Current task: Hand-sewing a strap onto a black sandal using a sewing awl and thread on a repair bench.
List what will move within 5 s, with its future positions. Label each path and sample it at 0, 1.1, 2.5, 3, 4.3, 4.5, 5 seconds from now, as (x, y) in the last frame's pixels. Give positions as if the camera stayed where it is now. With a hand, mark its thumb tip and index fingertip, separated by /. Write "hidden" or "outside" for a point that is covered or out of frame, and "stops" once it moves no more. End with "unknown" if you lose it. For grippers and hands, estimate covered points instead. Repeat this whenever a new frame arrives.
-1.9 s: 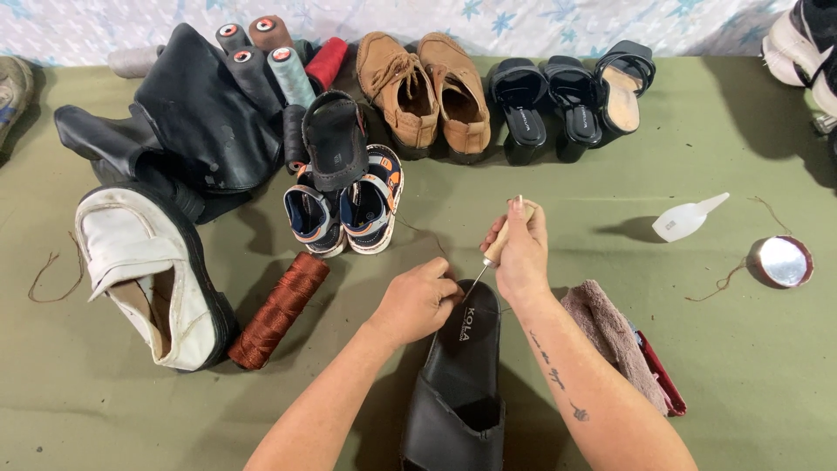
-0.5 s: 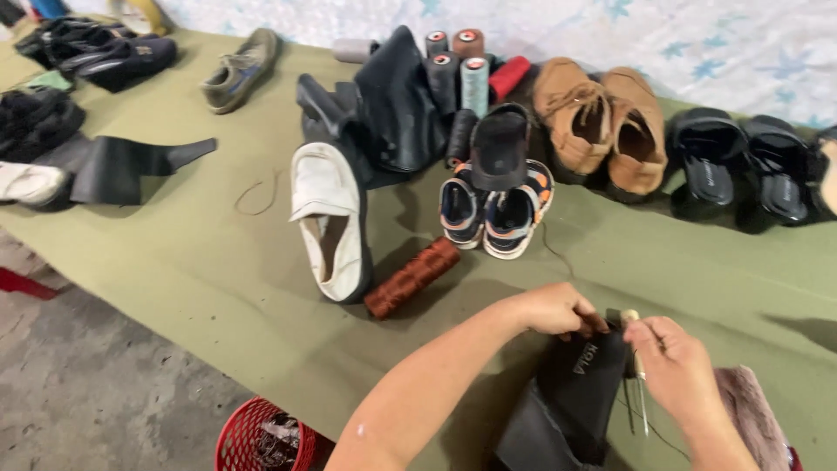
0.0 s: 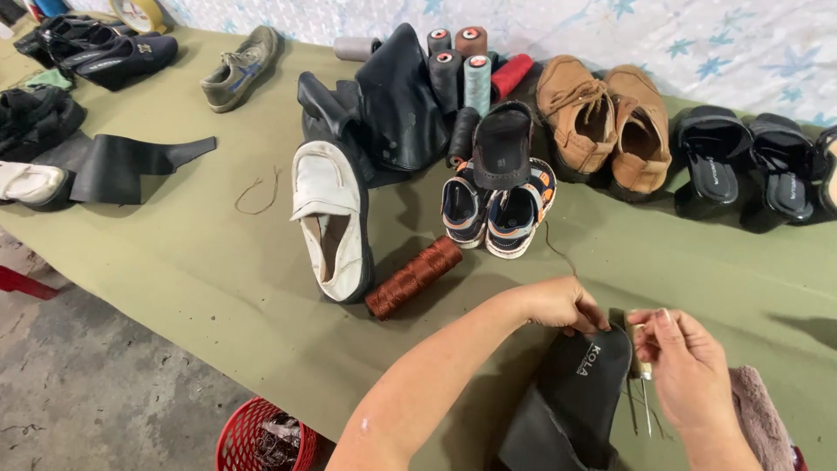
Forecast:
wooden-handled sewing awl: (643, 370) (672, 340) (672, 340) (672, 340) (672, 340) (657, 344) (776, 420)
strand of brown sewing thread: (565, 260) (617, 318) (578, 294) (577, 299) (606, 288) (607, 283) (609, 278)
left hand: (591, 334)/(607, 331) (648, 323)/(658, 328) (592, 300)/(588, 309) (591, 268)/(566, 269) (587, 298)/(585, 306) stops
right hand: (661, 320)/(644, 331) (655, 391)/(643, 418) (600, 358)/(604, 354) (599, 359)/(607, 363) (616, 359)/(609, 348) (675, 351)/(643, 325) (778, 445)/(782, 440)

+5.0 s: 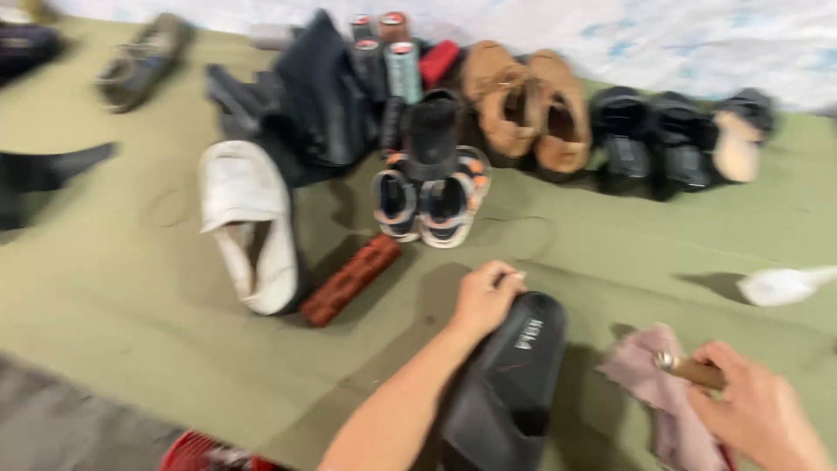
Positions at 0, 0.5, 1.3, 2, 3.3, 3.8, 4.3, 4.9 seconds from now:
wooden-handled sewing awl: (680, 366) (600, 365) (580, 347) (577, 349) (564, 327) (562, 328) (563, 328) (569, 331)
strand of brown sewing thread: (536, 254) (532, 260) (527, 264) (526, 264) (523, 268) (529, 262) (528, 263) (517, 265)
left hand: (518, 276)/(520, 283) (518, 296)/(522, 291) (520, 302)/(527, 301) (520, 302)/(526, 300) (518, 290)/(523, 294) (529, 279)/(523, 284) (528, 278)/(517, 281) (501, 288)/(499, 295)
right hand: (686, 386)/(689, 381) (584, 374)/(592, 365) (569, 359)/(565, 329) (568, 360)/(563, 331) (550, 341)/(549, 320) (548, 344)/(550, 320) (551, 346)/(550, 320) (565, 335)/(546, 322)

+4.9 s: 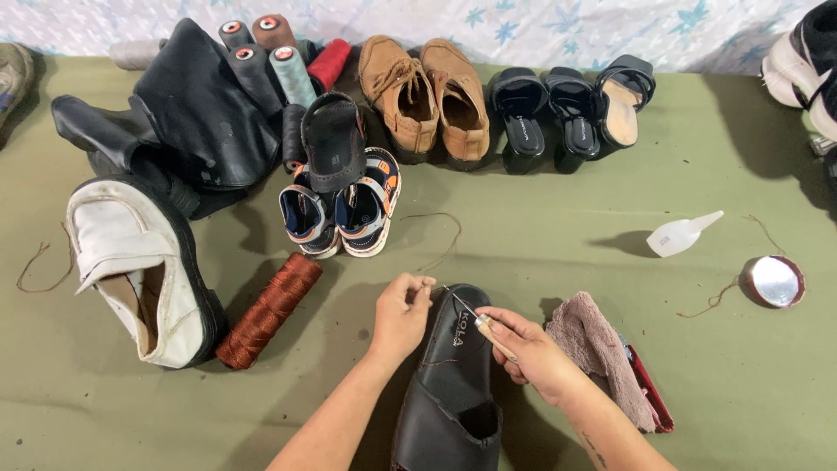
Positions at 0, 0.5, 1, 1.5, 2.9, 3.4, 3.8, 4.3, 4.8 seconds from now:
wooden-handled sewing awl: (485, 326) (481, 331) (476, 338) (494, 356) (492, 351) (496, 356) (512, 312) (492, 320) (492, 320)
strand of brown sewing thread: (438, 263) (445, 271) (440, 273) (441, 264) (445, 278) (439, 277) (441, 283) (442, 289) (441, 290)
left hand: (426, 289)/(426, 298) (454, 311)/(439, 301) (450, 310)/(433, 300) (456, 310)/(451, 301) (453, 313)/(451, 316) (456, 317)/(454, 325) (438, 312)/(464, 304) (444, 300)/(460, 293) (448, 298)/(457, 287)
right hand: (493, 325)/(476, 314) (495, 330)/(477, 319) (496, 357)/(483, 338) (504, 371)/(497, 342) (504, 366)/(499, 337) (509, 367)/(504, 339) (522, 330)/(526, 304) (457, 341)/(460, 345) (443, 363)/(450, 349)

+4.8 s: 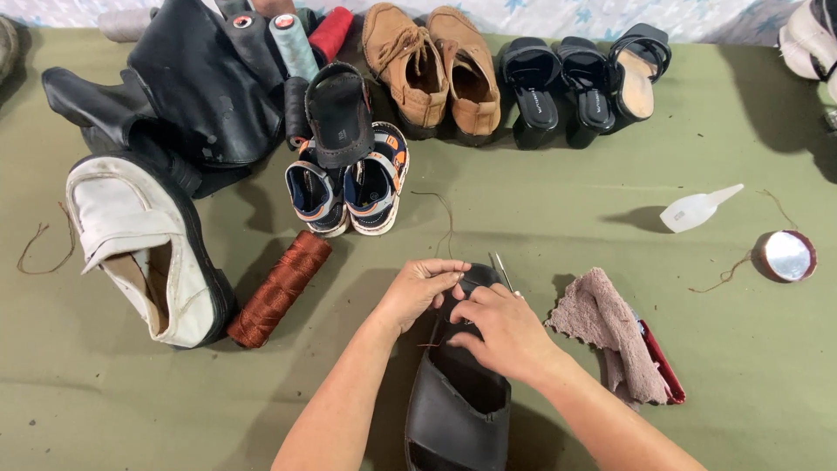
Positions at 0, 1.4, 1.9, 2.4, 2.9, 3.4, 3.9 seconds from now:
strand of brown sewing thread: (451, 268) (448, 263) (464, 257) (444, 249) (445, 250) (448, 243) (444, 239)
left hand: (458, 276)/(467, 265) (426, 267)/(429, 278) (461, 256)/(455, 266) (424, 165)/(423, 172) (443, 258)/(442, 264) (446, 245)/(450, 254) (443, 240)/(448, 253)
right hand: (455, 340)/(461, 327) (553, 325)/(543, 332) (472, 358)/(468, 319) (444, 375)/(432, 361) (468, 274)/(467, 264) (469, 274)/(467, 268) (469, 280)/(471, 279)

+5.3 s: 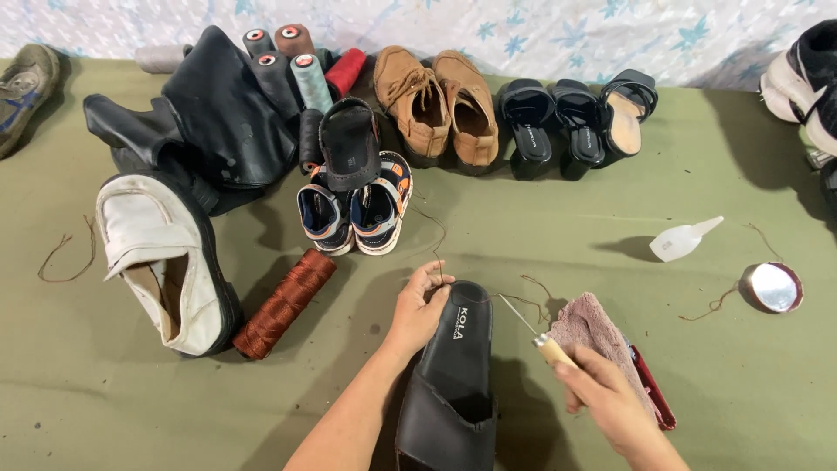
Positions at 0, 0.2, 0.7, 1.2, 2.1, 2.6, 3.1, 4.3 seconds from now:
wooden-handled sewing awl: (545, 344) (518, 324) (497, 326) (491, 325) (483, 321) (485, 326) (484, 327) (477, 316)
left hand: (444, 289)/(443, 264) (443, 292)/(443, 263) (442, 292)/(441, 265) (445, 294)/(449, 289) stops
right hand: (560, 364)/(548, 366) (522, 348)/(520, 336) (498, 344)/(501, 322) (493, 339)/(492, 312) (486, 337)/(478, 313) (490, 345)/(481, 318) (489, 345)/(481, 316) (477, 329)/(473, 310)

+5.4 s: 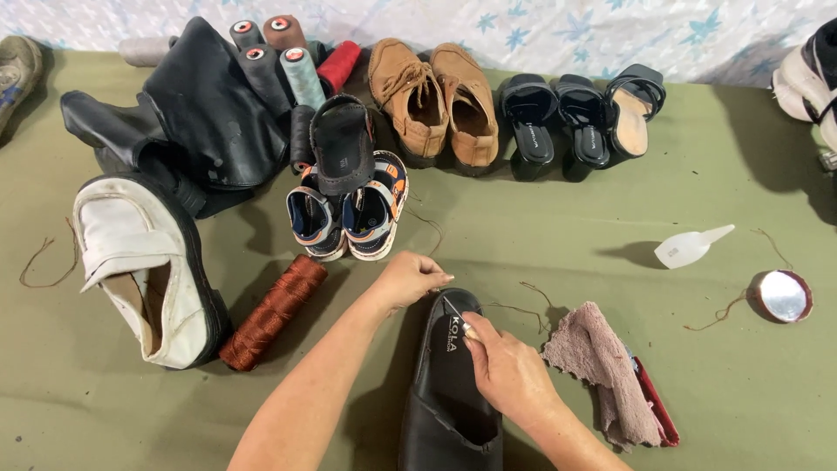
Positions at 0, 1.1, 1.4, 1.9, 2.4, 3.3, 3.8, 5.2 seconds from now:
wooden-handled sewing awl: (468, 330) (474, 338) (476, 339) (478, 352) (478, 357) (481, 359) (488, 365) (515, 342)
black KOLA slide sandal: (452, 387) (451, 395) (453, 396) (451, 403) (454, 406) (455, 404) (456, 405) (461, 397)
strand of brown sewing thread: (438, 268) (421, 281) (431, 284) (432, 285) (432, 285) (432, 285) (432, 285) (432, 292)
left hand: (452, 277)/(444, 286) (425, 294)/(420, 308) (448, 315)/(433, 303) (442, 319)/(434, 311) (443, 322)/(433, 314) (444, 321)/(435, 314) (447, 322)/(436, 310) (453, 323)/(447, 310)
right hand: (471, 342)/(468, 317) (478, 347)/(467, 326) (480, 349)/(470, 328) (484, 359)/(471, 339) (482, 370)/(476, 341) (489, 370)/(478, 346) (494, 384)/(487, 348) (530, 359)/(520, 336)

